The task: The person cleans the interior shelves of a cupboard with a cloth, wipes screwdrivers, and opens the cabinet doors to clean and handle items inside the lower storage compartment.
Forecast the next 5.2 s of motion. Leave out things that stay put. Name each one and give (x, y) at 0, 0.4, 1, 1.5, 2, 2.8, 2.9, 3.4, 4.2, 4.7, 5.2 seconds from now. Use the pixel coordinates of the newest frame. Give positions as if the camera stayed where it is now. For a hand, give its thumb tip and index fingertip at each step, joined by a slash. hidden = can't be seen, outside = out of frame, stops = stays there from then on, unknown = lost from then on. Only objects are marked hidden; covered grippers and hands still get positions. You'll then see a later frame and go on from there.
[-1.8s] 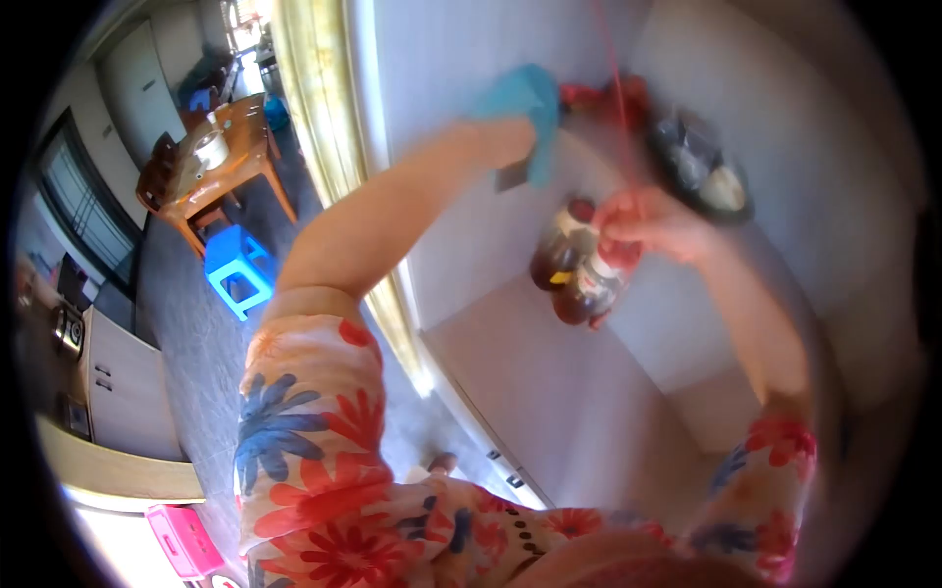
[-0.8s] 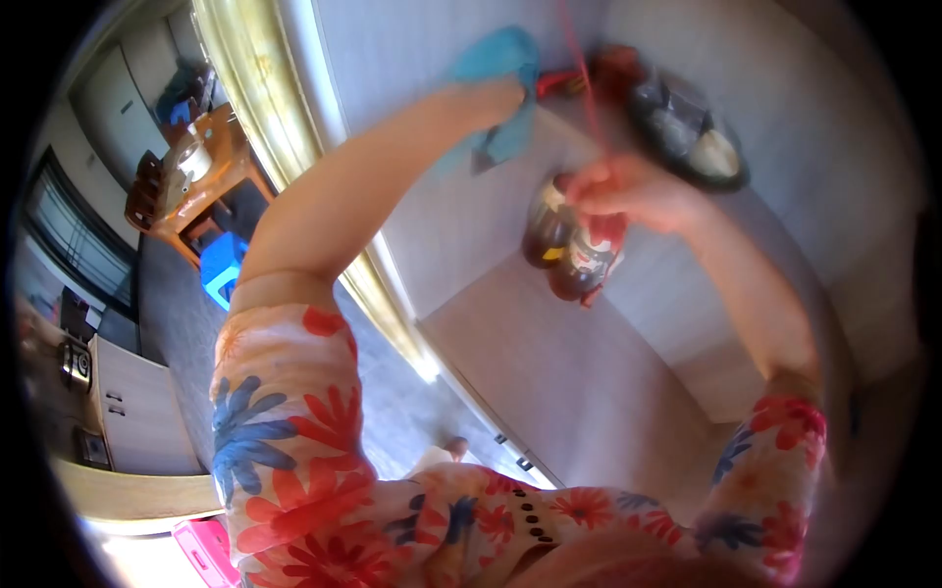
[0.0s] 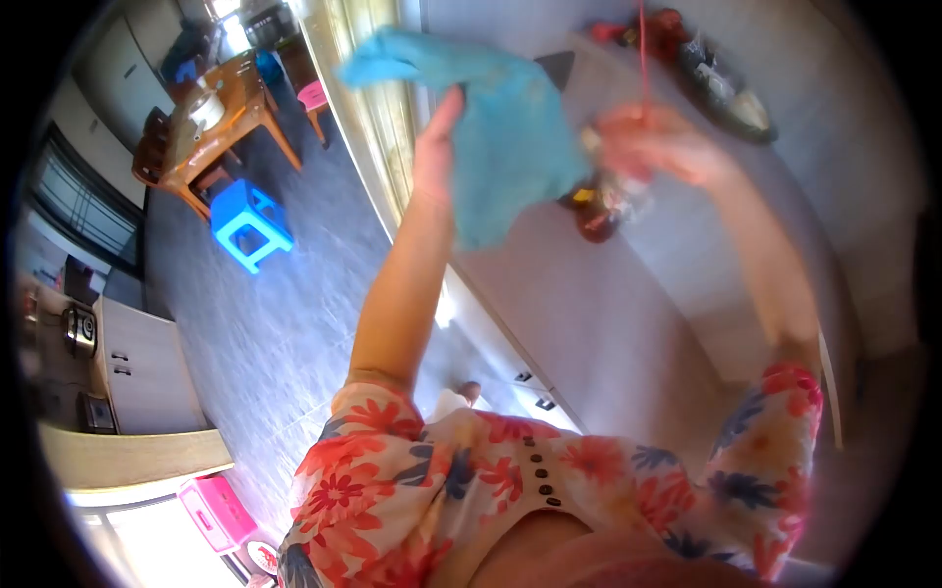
teal cleaning cloth: (500, 129) (560, 207) (622, 245) (614, 254) (588, 298) (558, 319) (557, 318) (558, 319) (574, 323) (615, 339) (647, 293)
red cord with plug: (643, 62) (583, 93) stops
left hand: (450, 92)/(493, 83) (521, 148)/(569, 154) (578, 171)/(591, 170) (628, 218)/(654, 205) (528, 283)/(555, 265) (516, 320)/(522, 304) (516, 318)/(522, 303) (523, 307)/(527, 299) (569, 364)/(568, 358) (626, 397)/(642, 381) (591, 264)/(593, 246)
right hand: (621, 138)/(602, 129) (620, 181)/(597, 181) (686, 246)/(684, 234) (679, 261)/(662, 242) (642, 304)/(639, 305) (588, 365)/(604, 349) (589, 360)/(604, 345) (590, 341)/(599, 331) (606, 338)/(601, 335) (634, 348)/(617, 338) (679, 274)/(653, 252)

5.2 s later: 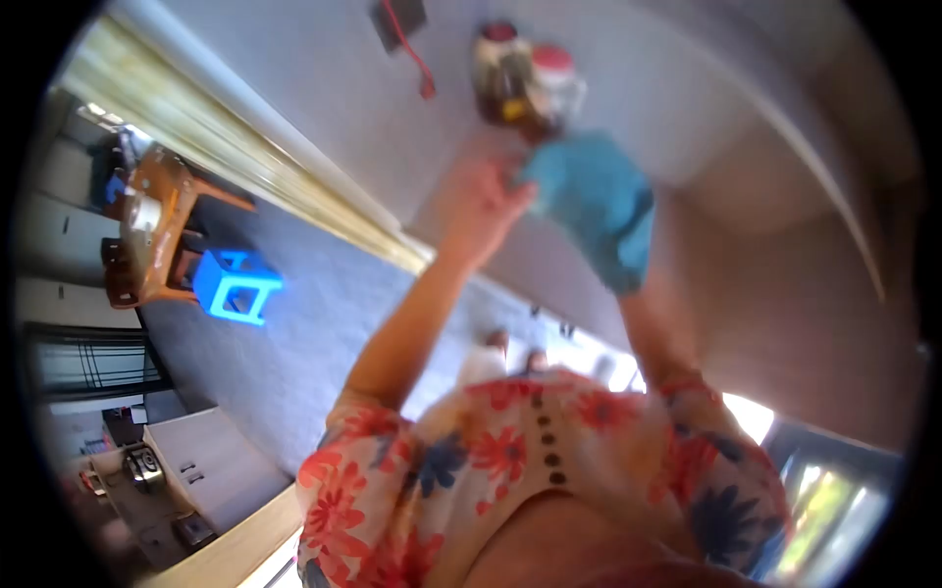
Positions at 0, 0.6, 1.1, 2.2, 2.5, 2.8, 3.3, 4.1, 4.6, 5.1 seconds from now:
teal cleaning cloth: (598, 198) (569, 115) (629, 226) (630, 219) (570, 182) (645, 186) (681, 205) (698, 247) (717, 251) (651, 225)
yellow and red screwdrivers: hidden outside hidden outside (535, 142) (597, 193) (642, 226) (642, 248) (624, 237) (647, 185)
left hand: (526, 188)/(522, 167) outside outside (442, 13)/(438, 15) (542, 180)/(539, 167) (596, 228)/(600, 225) (641, 264)/(641, 263) (629, 274)/(649, 289) (618, 273)/(627, 266) (612, 241)/(631, 199)
right hand: (619, 168)/(579, 153) (588, 73)/(576, 71) (626, 200)/(604, 196) (650, 195)/(627, 188) (584, 140)/(555, 132) (664, 166)/(627, 150) (713, 180)/(675, 158) (685, 213)/(680, 217) (700, 230)/(711, 227) (643, 206)/(642, 200)

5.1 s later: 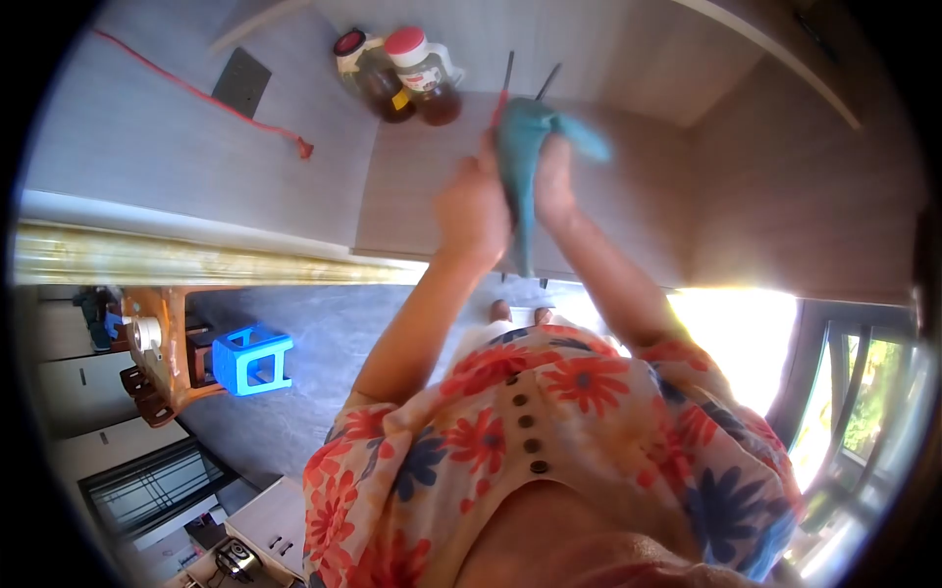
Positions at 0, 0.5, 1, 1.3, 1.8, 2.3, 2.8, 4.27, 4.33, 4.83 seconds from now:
teal cleaning cloth: (527, 147) (584, 124) (571, 92) (497, 131) (532, 107) (507, 131) (497, 161) (547, 144) (561, 134) (552, 210)
yellow and red screwdrivers: (503, 110) (482, 148) (505, 171) (491, 76) (488, 176) (482, 169) (469, 138) (517, 176) (516, 177) (526, 170)
left hand: (494, 182)/(491, 132) (491, 187)/(486, 173) (506, 201)/(503, 190) (485, 180)/(469, 155) (484, 209)/(469, 187) (483, 194)/(470, 170) (481, 170)/(476, 156) (520, 203)/(522, 195) (519, 206)/(523, 197) (534, 208)/(530, 186)
right hand: (508, 132)/(505, 128) (559, 105)/(554, 100) (572, 61)/(552, 68) (492, 111)/(479, 112) (535, 80)/(520, 80) (495, 106)/(487, 108) (486, 135)/(480, 124) (538, 122)/(528, 123) (542, 118)/(540, 119) (540, 192)/(531, 193)

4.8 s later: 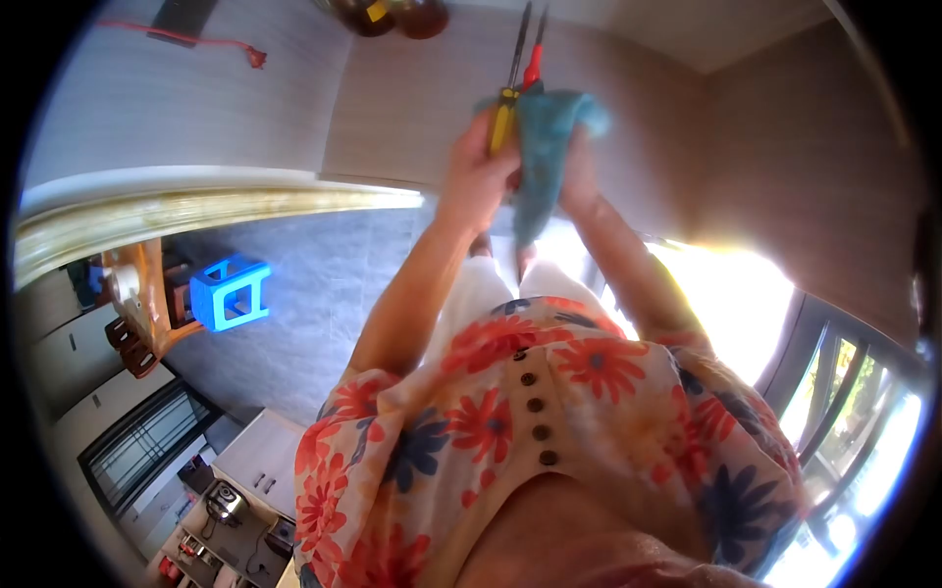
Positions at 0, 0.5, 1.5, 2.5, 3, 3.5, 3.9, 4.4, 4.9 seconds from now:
teal cleaning cloth: (546, 144) (573, 176) (517, 306) (595, 220) (589, 183) (585, 188) (596, 179) (587, 182) (589, 171)
yellow and red screwdrivers: (517, 91) (527, 128) (500, 298) (529, 301) (439, 240) (462, 210) (492, 200) (474, 259) (401, 317)
grey cabinet door with black handle: hidden (436, 199) (436, 199) (436, 199) (436, 199) (436, 199) (428, 187) (425, 200) (391, 223)
left hand: (524, 138)/(521, 111) (522, 156)/(531, 130) (511, 320)/(508, 307) (527, 322)/(520, 308) (450, 260)/(447, 253) (466, 230)/(463, 219) (490, 219)/(489, 203) (471, 271)/(473, 259) (404, 332)/(408, 308)
right hand: (533, 120)/(522, 120) (555, 159)/(538, 149) (516, 280)/(508, 274) (602, 190)/(597, 178) (599, 153)/(614, 151) (597, 158)/(612, 156) (611, 151)/(624, 150) (598, 166)/(604, 165) (599, 127)/(607, 119)

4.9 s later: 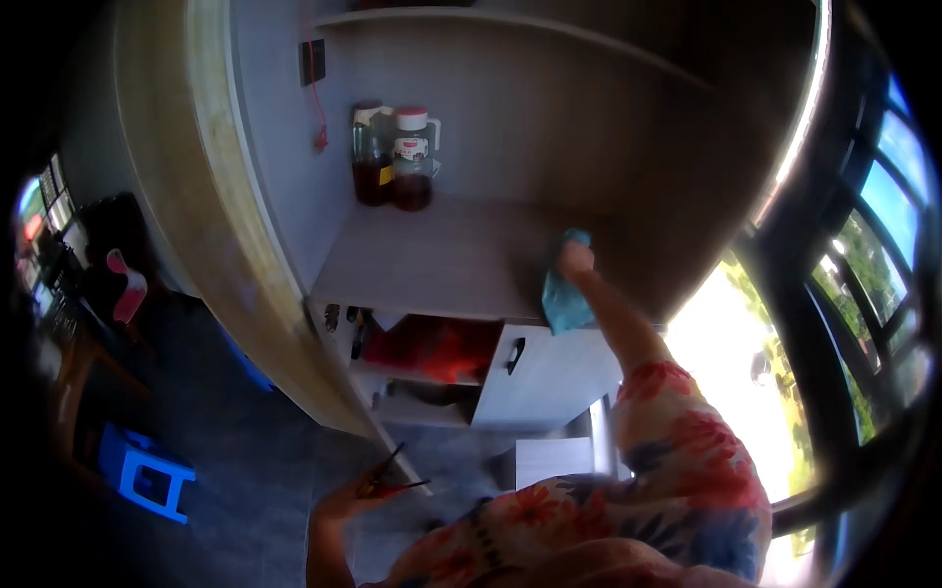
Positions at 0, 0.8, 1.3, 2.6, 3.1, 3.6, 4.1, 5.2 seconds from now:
yellow and red screwdrivers: (384, 482) (307, 496) (399, 546) (389, 399) (381, 373) (376, 362) stops
grey cabinet door with black handle: (361, 404) (342, 435) (313, 441) stops
left hand: (389, 500)/(393, 474) (312, 516)/(315, 494) (403, 550)/(412, 557) (410, 461)/(405, 449) (412, 473)/(409, 463) stops
right hand: (560, 252)/(564, 250) (460, 456)/(458, 455) (450, 505)/(454, 510) (385, 395)/(387, 401) (379, 362)/(379, 370) (370, 354)/(374, 358) (366, 359)/(375, 357) (390, 371)/(390, 365)

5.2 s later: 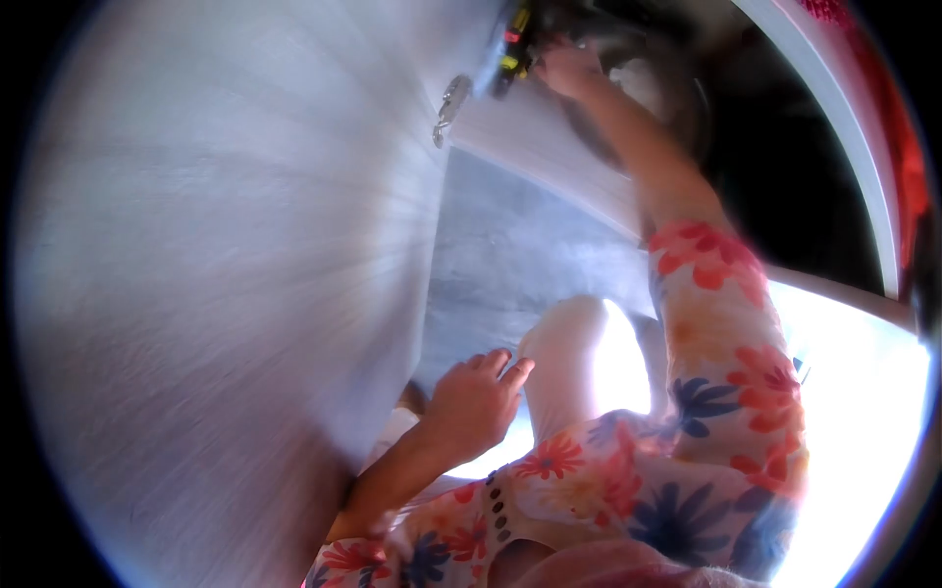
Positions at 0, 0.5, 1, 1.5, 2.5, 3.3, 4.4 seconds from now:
yellow and red screwdrivers: (515, 32) (520, 20) (523, 15) (532, 25) (539, 16) stops
right hand: (543, 70)/(547, 60) (509, 30)/(523, 12) (520, 8)/outside (534, 12)/(547, 8) (535, 87)/(547, 69) (536, 99)/(541, 82) (533, 78)/(537, 66)

